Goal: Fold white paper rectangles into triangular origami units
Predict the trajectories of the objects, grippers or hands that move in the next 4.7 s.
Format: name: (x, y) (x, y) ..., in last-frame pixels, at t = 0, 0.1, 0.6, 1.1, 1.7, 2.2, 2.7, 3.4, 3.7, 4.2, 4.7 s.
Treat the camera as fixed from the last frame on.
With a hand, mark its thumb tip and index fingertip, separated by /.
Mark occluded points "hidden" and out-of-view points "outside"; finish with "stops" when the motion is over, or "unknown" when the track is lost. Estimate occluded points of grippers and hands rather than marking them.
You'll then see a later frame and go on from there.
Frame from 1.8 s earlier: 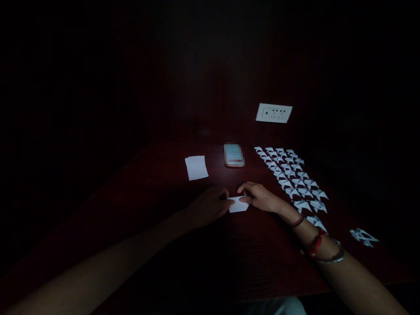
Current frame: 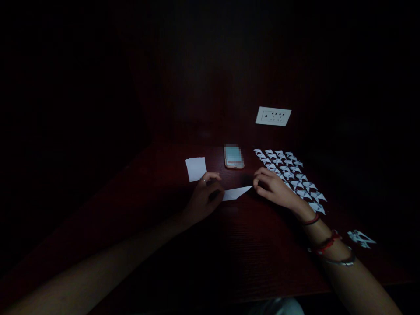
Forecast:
folded white paper: (234, 193) (231, 189) (239, 198) (244, 198) (242, 203) stops
left hand: (221, 191)/(223, 194) (220, 188)/(220, 192) (228, 199)/(231, 190) (233, 211)/(241, 205) (234, 212)/(238, 206) (234, 213)/(240, 206) (233, 213)/(241, 205) (234, 213)/(240, 206) (234, 211)/(242, 203) stops
right hand: (257, 187)/(257, 189) (260, 181)/(259, 183) (249, 186)/(249, 188) (249, 189)/(245, 185) (244, 200)/(237, 202) (247, 198)/(239, 197) (249, 199)/(243, 203) (248, 200)/(242, 205) (249, 203)/(241, 205) (249, 202)/(240, 200) (250, 203)/(243, 201)

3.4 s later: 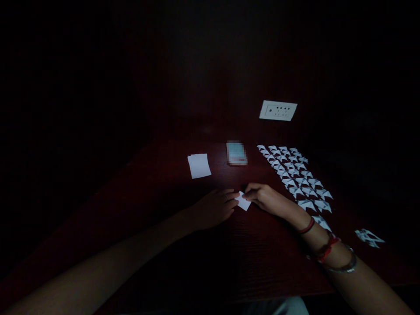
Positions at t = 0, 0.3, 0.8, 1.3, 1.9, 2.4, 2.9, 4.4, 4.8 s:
folded white paper: (243, 201) (242, 202) (242, 202) (242, 202) (242, 200) (242, 202) (242, 201) (236, 192) (234, 191)
left hand: (234, 211)/(240, 204) (233, 209)/(242, 201) (233, 207)/(243, 200) (234, 206)/(242, 201) (234, 206)/(240, 201) (234, 206)/(241, 200) (236, 202)/(239, 197) (233, 192)/(235, 192) (233, 195)/(237, 194)
right hand: (249, 198)/(242, 203) (249, 201)/(242, 203) (250, 200)/(240, 198) (251, 201)/(243, 199) (261, 203)/(253, 206) (248, 198)/(243, 194) (248, 197)/(246, 199) (242, 192)/(239, 193) (240, 196)/(239, 196)

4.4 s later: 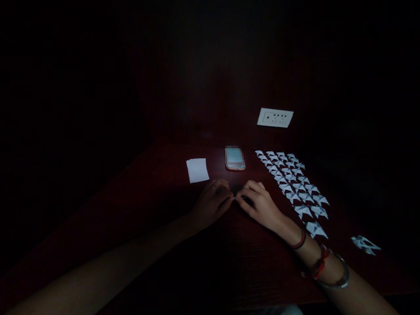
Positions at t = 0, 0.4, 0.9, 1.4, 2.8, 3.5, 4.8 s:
folded white paper: (234, 199) (232, 198) (229, 197) (234, 201) (239, 206) stops
left hand: (231, 199)/(233, 199) (231, 203)/(235, 201) (221, 196)/(224, 197) (225, 196)/(229, 197) (232, 215)/(237, 212) (228, 217)/(235, 212) (233, 212)/(236, 212)
right hand: (240, 199)/(237, 200) (239, 203)/(237, 203) (253, 194)/(252, 196) (243, 199)/(241, 199) (244, 206)/(239, 203) (244, 208)/(239, 205) (243, 200)/(240, 197)

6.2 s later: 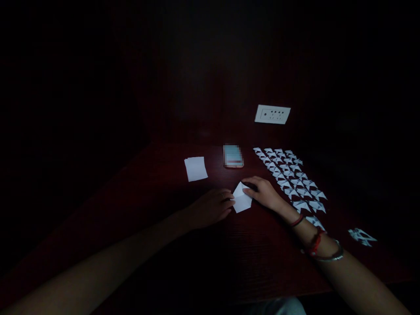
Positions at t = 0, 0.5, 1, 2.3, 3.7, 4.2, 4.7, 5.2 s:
folded white paper: (241, 199) (241, 202) (242, 203) (230, 188) (232, 194) (232, 197) (231, 197) (227, 194)
left hand: (231, 211)/(238, 205) (229, 210)/(237, 203) (229, 207)/(237, 201) (220, 189)/(222, 190) (225, 191)/(226, 194) (229, 195)/(232, 195) (226, 193)/(229, 195) (222, 187)/(224, 190)
right hand: (246, 189)/(241, 182) (256, 192)/(248, 198) (245, 196)/(241, 195) (249, 183)/(248, 183) (241, 189)/(237, 190) (237, 195)/(234, 195) (238, 196)/(237, 198) (238, 191)/(236, 191)

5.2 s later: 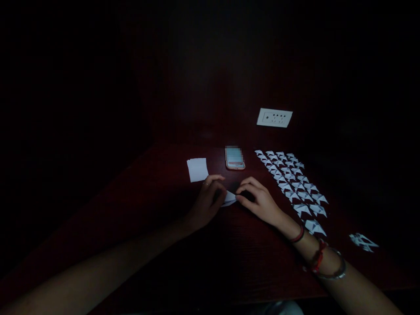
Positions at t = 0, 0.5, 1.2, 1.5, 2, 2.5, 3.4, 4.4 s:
folded white paper: (230, 199) (224, 193) (237, 200) (237, 200) (237, 201) (238, 200) (245, 206) (237, 197)
left hand: (225, 192)/(227, 194) (219, 186)/(221, 190) (231, 208)/(237, 205) (232, 209)/(235, 209) (230, 210)/(237, 208) (231, 211)/(238, 207) (229, 214)/(240, 216) (229, 212)/(240, 208)
right hand: (241, 196)/(238, 195) (247, 194)/(246, 196) (243, 200)/(245, 199) (242, 200)/(239, 196) (241, 198)/(238, 195) (244, 195)/(236, 185) (250, 193)/(248, 190) (245, 196)/(240, 185)

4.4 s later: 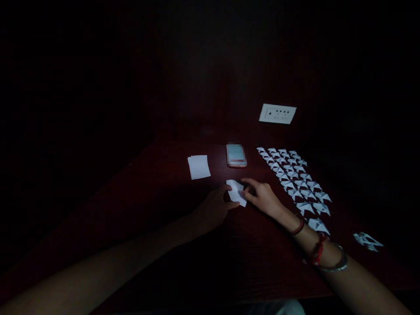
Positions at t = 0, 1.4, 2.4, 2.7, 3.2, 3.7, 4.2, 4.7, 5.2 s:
folded white paper: (236, 193) (242, 195) (241, 199) (241, 199) (241, 201) (241, 199) (237, 196) (234, 189) (234, 190)
left hand: (229, 208)/(240, 204) (228, 206)/(241, 199) (230, 199)/(244, 189) (231, 200)/(239, 196) (231, 205)/(235, 204) (232, 207)/(240, 202) (235, 199)/(232, 196) (231, 193)/(233, 188) (232, 193)/(234, 188)
right hand: (245, 192)/(240, 181) (248, 189)/(243, 187) (247, 192)/(240, 189) (246, 193)/(241, 191) (243, 195)/(240, 193) (243, 194)/(240, 189) stops

